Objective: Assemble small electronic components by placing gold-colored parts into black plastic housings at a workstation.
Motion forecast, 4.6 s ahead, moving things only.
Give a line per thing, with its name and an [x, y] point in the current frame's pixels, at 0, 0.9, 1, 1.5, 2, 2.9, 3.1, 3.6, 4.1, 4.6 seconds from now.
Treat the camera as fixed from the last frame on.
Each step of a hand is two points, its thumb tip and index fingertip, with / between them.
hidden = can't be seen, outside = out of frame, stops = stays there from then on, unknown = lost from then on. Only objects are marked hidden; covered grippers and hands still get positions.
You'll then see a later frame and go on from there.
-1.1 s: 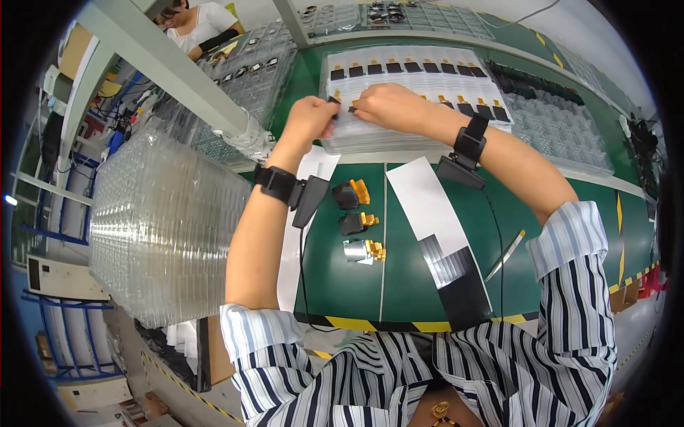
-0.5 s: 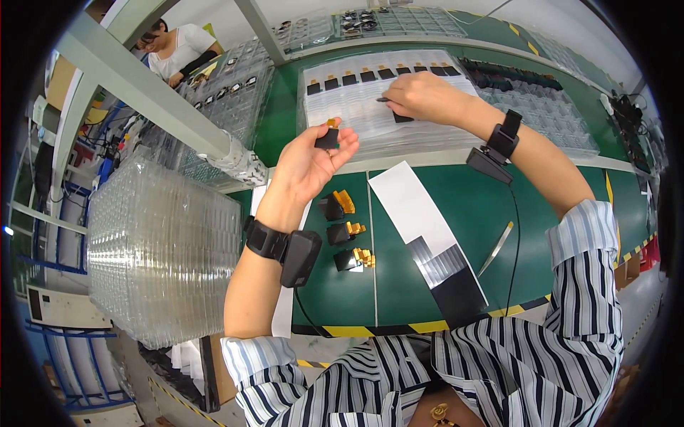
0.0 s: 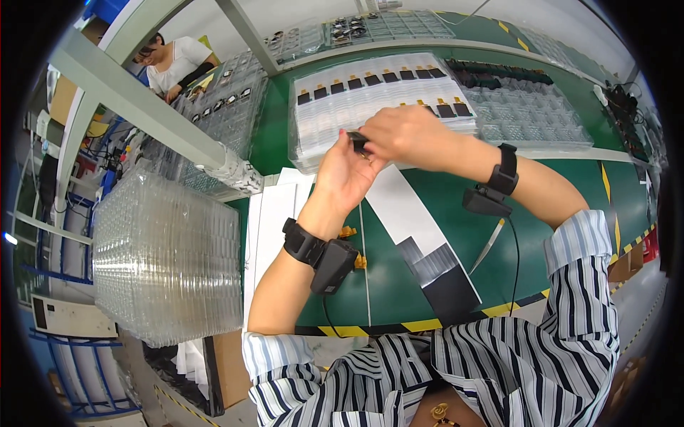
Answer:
stack of black modules with gold flex tabs: [357, 143] [381, 161] [382, 162] [404, 158] [426, 151] [383, 157] [363, 158] [347, 159] [339, 165] [364, 169]
black module with gold flex tab: [462, 108] [462, 109] [462, 109] [463, 109] [443, 130] hidden hidden hidden hidden hidden
black module with gold flex tab: [406, 74] [406, 74] [406, 74] [406, 74] [406, 74] [406, 74] [406, 74] [406, 74] [411, 75] [366, 146]
left hand: [343, 132]/[364, 128] [359, 143]/[390, 144] [361, 143]/[392, 143] [386, 140]/[415, 144] [404, 133]/[434, 135] [356, 136]/[391, 136] [333, 139]/[368, 136] [325, 140]/[355, 135] [316, 148]/[344, 140] [336, 151]/[370, 145]
right hand: [377, 142]/[369, 126] [438, 106]/[437, 95] [449, 109]/[447, 99] [468, 117]/[463, 106] [454, 144]/[448, 126] [443, 72]/[443, 66] [433, 71]/[445, 66] [420, 75]/[434, 69] [403, 72]/[419, 68] [376, 150]/[381, 149]

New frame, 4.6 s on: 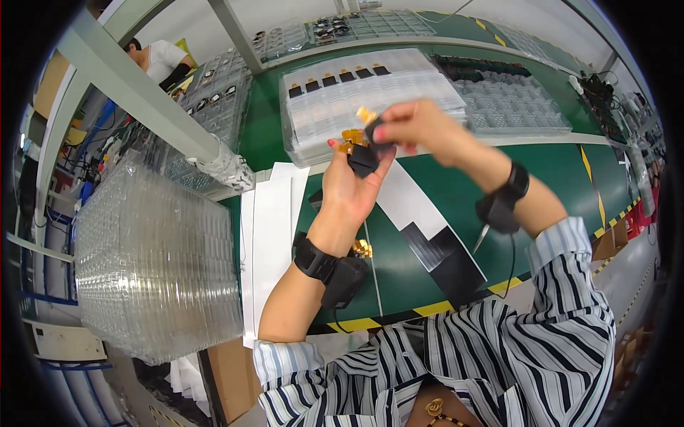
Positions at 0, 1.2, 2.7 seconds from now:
stack of black modules with gold flex tabs: [361, 157] [458, 193] [448, 195]
left hand: [333, 140]/[366, 133] [450, 207]/[454, 155] [455, 202]/[433, 149]
right hand: [376, 136]/[380, 136] [460, 198]/[458, 179] [455, 195]/[453, 192]

